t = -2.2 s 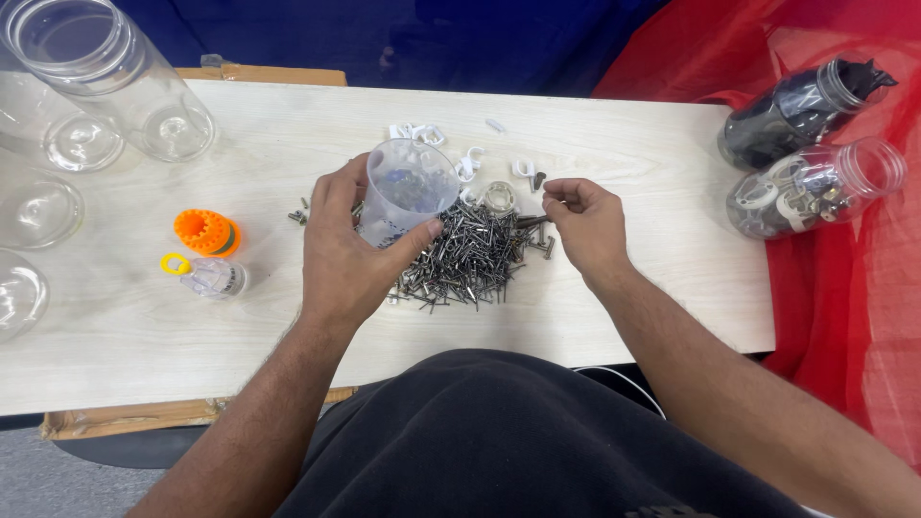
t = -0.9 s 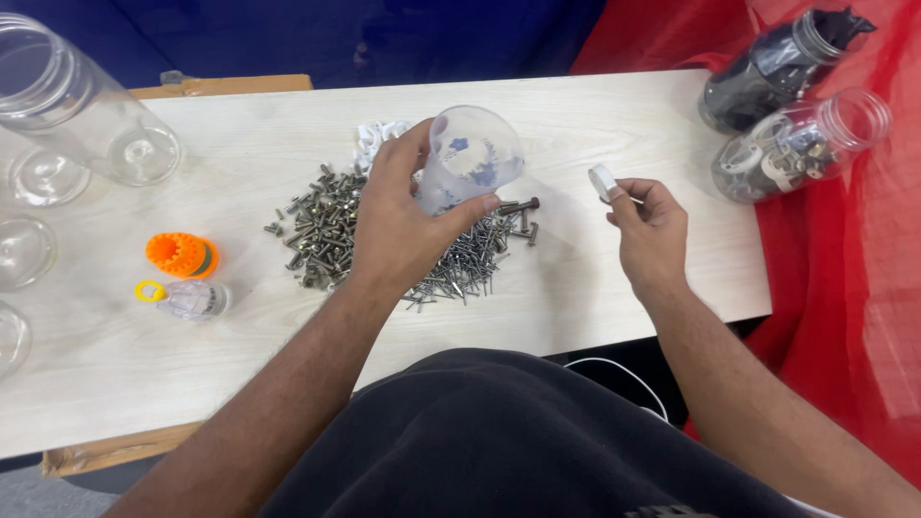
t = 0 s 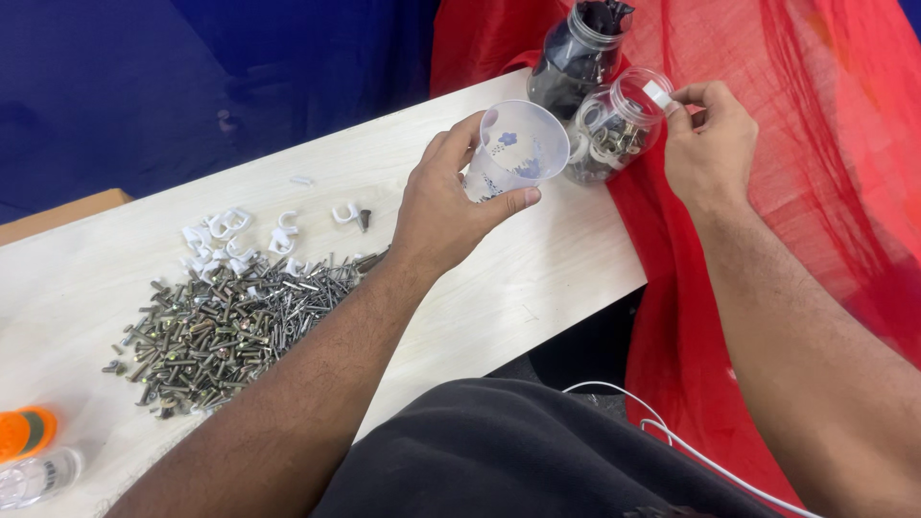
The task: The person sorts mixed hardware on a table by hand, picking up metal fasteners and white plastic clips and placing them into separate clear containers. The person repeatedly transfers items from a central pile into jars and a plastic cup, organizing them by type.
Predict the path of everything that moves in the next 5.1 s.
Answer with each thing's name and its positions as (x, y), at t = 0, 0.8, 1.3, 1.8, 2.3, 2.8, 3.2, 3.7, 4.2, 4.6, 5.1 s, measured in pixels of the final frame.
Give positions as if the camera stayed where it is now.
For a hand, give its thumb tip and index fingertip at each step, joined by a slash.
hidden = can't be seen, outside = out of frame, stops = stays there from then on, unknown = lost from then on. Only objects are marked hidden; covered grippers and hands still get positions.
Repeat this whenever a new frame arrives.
translucent plastic cup with blue flowers: (515, 150) (311, 168) (95, 291) (57, 337) (50, 350) (91, 325) (184, 294) (215, 289) (221, 284) (215, 287) (195, 293)
few white plastic cable clips: (314, 224) (314, 224) (314, 224) (280, 232) (283, 248) (301, 220) (279, 225) (272, 241) (314, 212) (263, 261) hidden
left hand: (537, 199)/(491, 117) (351, 205)/(262, 143) (153, 303)/(16, 273) (117, 350)/outside (113, 363)/outside (152, 344)/(23, 310) (238, 322)/(126, 273) (272, 318)/(174, 263) (274, 319)/(174, 260) (274, 321)/(178, 261) (245, 324)/(145, 272)
right hand: (675, 105)/(678, 101) (492, 198)/(492, 169) (345, 228)/(329, 203) (276, 237)/(257, 218) (275, 276)/(254, 265) (284, 253)/(273, 229) (259, 250)/(242, 235) (241, 286)/(238, 260) (240, 251)/(249, 238) (210, 217)/(212, 253) (306, 191)/(301, 189)

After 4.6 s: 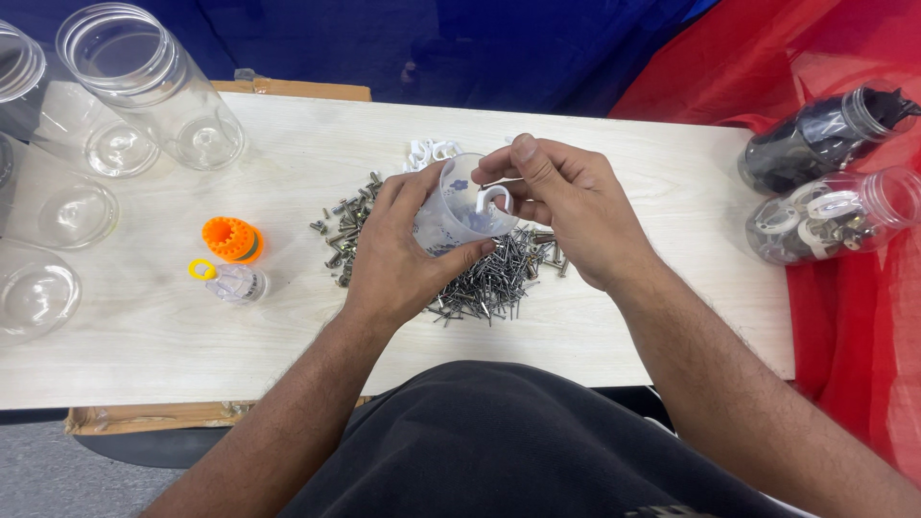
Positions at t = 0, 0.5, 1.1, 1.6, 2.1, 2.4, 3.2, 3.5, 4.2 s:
translucent plastic cup with blue flowers: (463, 201) (447, 199) (407, 198) (415, 209) (424, 211) (420, 214) (389, 208) (396, 208) (435, 214)
white plastic cable clip: hidden hidden (507, 213) (525, 218) (461, 182) hidden hidden hidden hidden
white plastic cable clip: hidden hidden (479, 209) (479, 209) hidden hidden (489, 215) (507, 217) (469, 190)
left hand: (495, 252)/(445, 167) (473, 242)/(417, 165) (437, 235)/(374, 167) (441, 246)/(380, 179) (451, 252)/(399, 179) (454, 253)/(400, 180) (420, 244)/(355, 181) (427, 242)/(363, 177) (461, 256)/(413, 180)
right hand: (526, 142)/(487, 173) (562, 155)/(551, 152) (505, 226)/(500, 217) (524, 224)/(517, 216) (461, 191)/(463, 174) (446, 209)/(436, 193) (503, 224)/(494, 226) (524, 212)/(512, 213) (494, 199)/(482, 192)

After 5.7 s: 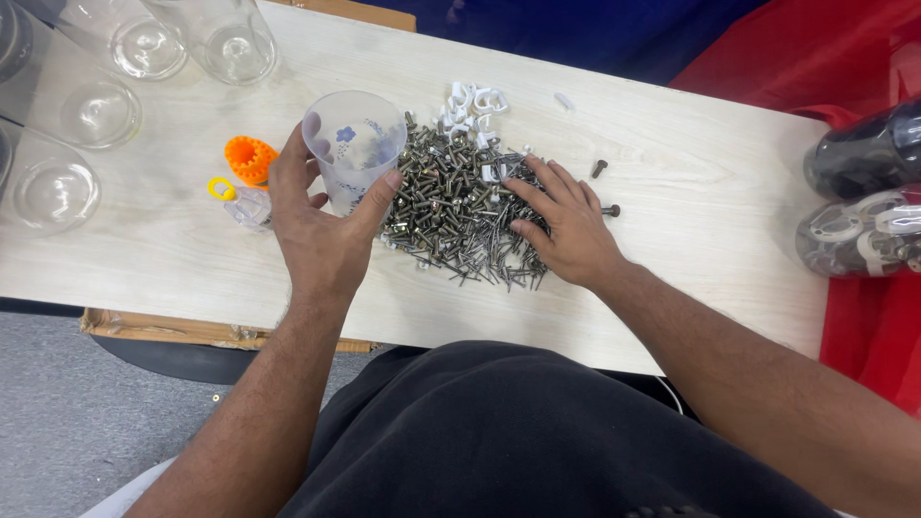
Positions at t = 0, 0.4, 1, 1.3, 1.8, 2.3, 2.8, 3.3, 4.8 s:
translucent plastic cup with blue flowers: (355, 147) (346, 149) (338, 148) (336, 152) (336, 151) (355, 154) (402, 158) (425, 177) (400, 187)
pile of metal screws and nails: (463, 204) (460, 209) (461, 207) (467, 207) (464, 208) (481, 229) stops
white plastic cable clip: hidden hidden hidden hidden hidden (492, 159) (536, 160) (452, 161) hidden
left hand: (397, 183)/(308, 121) (387, 185)/(298, 124) (381, 186)/(294, 125) (378, 187)/(289, 129) (378, 186)/(291, 126) (393, 190)/(311, 127) (432, 198)/(366, 123) (450, 220)/(402, 141) (431, 228)/(361, 154)
right hand: (512, 226)/(505, 184) (468, 237)/(458, 190) (452, 230)/(449, 177) (426, 241)/(434, 175) (427, 228)/(430, 174) (483, 180)/(482, 163) (532, 169)/(537, 156) (466, 177)/(480, 140) (501, 157)/(501, 144)

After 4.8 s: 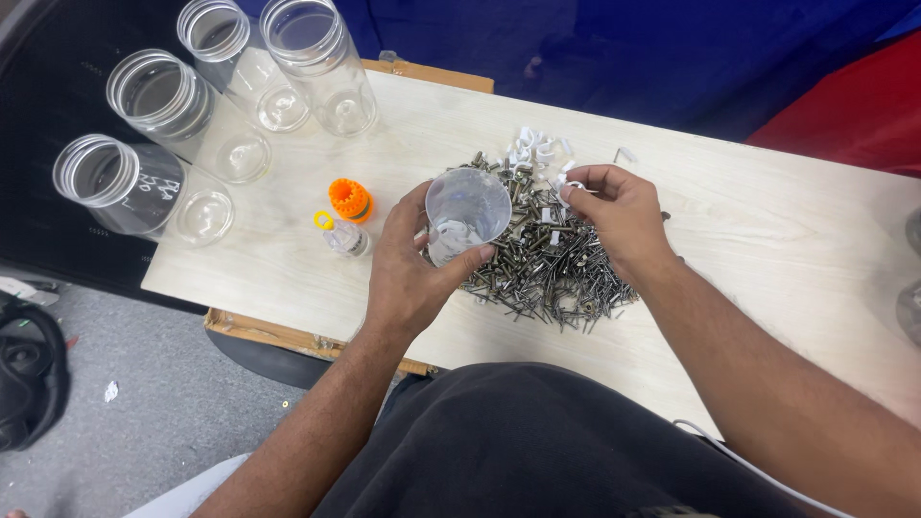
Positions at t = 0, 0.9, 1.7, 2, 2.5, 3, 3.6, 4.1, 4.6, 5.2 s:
translucent plastic cup with blue flowers: (465, 214) (494, 213) (506, 225) (508, 223) (518, 219) (542, 214) (566, 205) (559, 209) (530, 202) (516, 185)
white plastic cable clip: (570, 190) (524, 198) (529, 216) (526, 200) (537, 196) (567, 193) (599, 175) (585, 193) hidden hidden
left hand: (489, 253)/(433, 184) (523, 254)/(479, 179) (536, 263)/(488, 190) (538, 263)/(490, 191) (547, 259)/(502, 187) (569, 254)/(527, 177) (590, 244)/(555, 170) (576, 245)/(545, 170) (552, 240)/(504, 167) (537, 227)/(486, 153)
right hand: (561, 190)/(562, 178) (523, 202)/(513, 188) (513, 238)/(519, 211) (517, 213)/(518, 187) (529, 212)/(531, 188) (561, 207)/(561, 184) (593, 189)/(591, 163) (566, 199)/(562, 172) (591, 170)/(596, 139) (567, 189)/(523, 157)

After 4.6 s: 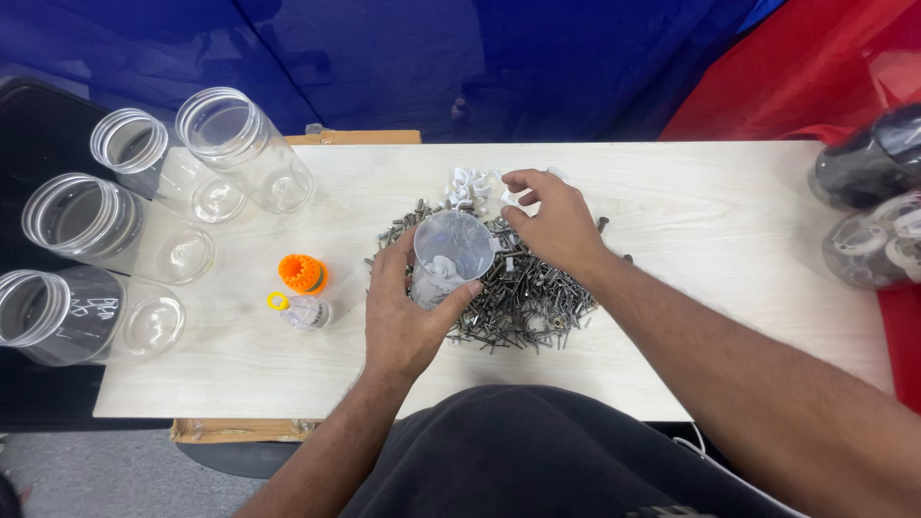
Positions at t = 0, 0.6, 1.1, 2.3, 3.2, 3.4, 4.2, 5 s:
translucent plastic cup with blue flowers: (450, 256) (433, 244) (429, 249) (452, 275) (446, 272) (446, 271) (432, 271) (413, 270)
bunch of white plastic cable clips: (476, 187) (478, 195) (496, 220) (495, 241) (481, 241) (479, 237) hidden hidden
left hand: (478, 289)/(420, 228) (461, 280)/(399, 219) (457, 283)/(396, 223) (484, 311)/(428, 247) (476, 308)/(419, 244) (476, 308)/(421, 245) (460, 304)/(400, 246) (444, 301)/(379, 248)
right hand: (507, 213)/(507, 183) (494, 231)/(448, 207) (489, 238)/(479, 215) (466, 274)/(475, 238) (460, 268)/(457, 234) (471, 255)/(456, 234) (499, 233)/(500, 207) (510, 226)/(502, 218)

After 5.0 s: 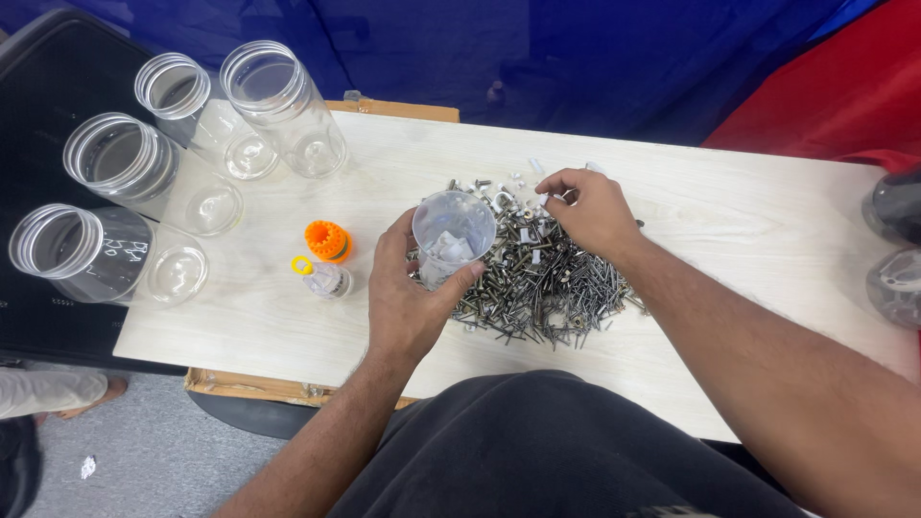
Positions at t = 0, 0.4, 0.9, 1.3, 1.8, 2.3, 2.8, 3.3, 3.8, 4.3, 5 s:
translucent plastic cup with blue flowers: (452, 236) (472, 238) (471, 241) (455, 237) (439, 234) (452, 238) (454, 240) (447, 238) (448, 241) (467, 240) (455, 238)
white plastic cable clip: (544, 200) (527, 197) (496, 226) (474, 234) hidden hidden hidden hidden hidden hidden hidden
white plastic cable clip: (528, 235) (528, 235) (528, 235) (528, 235) (528, 235) (528, 235) (528, 235) (532, 241) (531, 239) (528, 217) (556, 213)
left hand: (480, 269)/(419, 211) (497, 274)/(443, 211) (496, 277)/(443, 213) (482, 270)/(423, 211) (468, 264)/(402, 210) (479, 271)/(420, 210) (480, 274)/(422, 213) (473, 271)/(412, 214) (475, 273)/(413, 216) (494, 274)/(438, 213) (481, 271)/(424, 211)
right hand: (548, 204)/(540, 196) (529, 203)/(522, 193) (500, 210)/(490, 214) (534, 185)/(523, 177) (520, 226)/(511, 213) (538, 216)/(534, 208) (525, 220)/(517, 206) (537, 253)/(535, 238) (532, 250)/(536, 240) (527, 225)/(521, 215) (560, 231)/(555, 219)

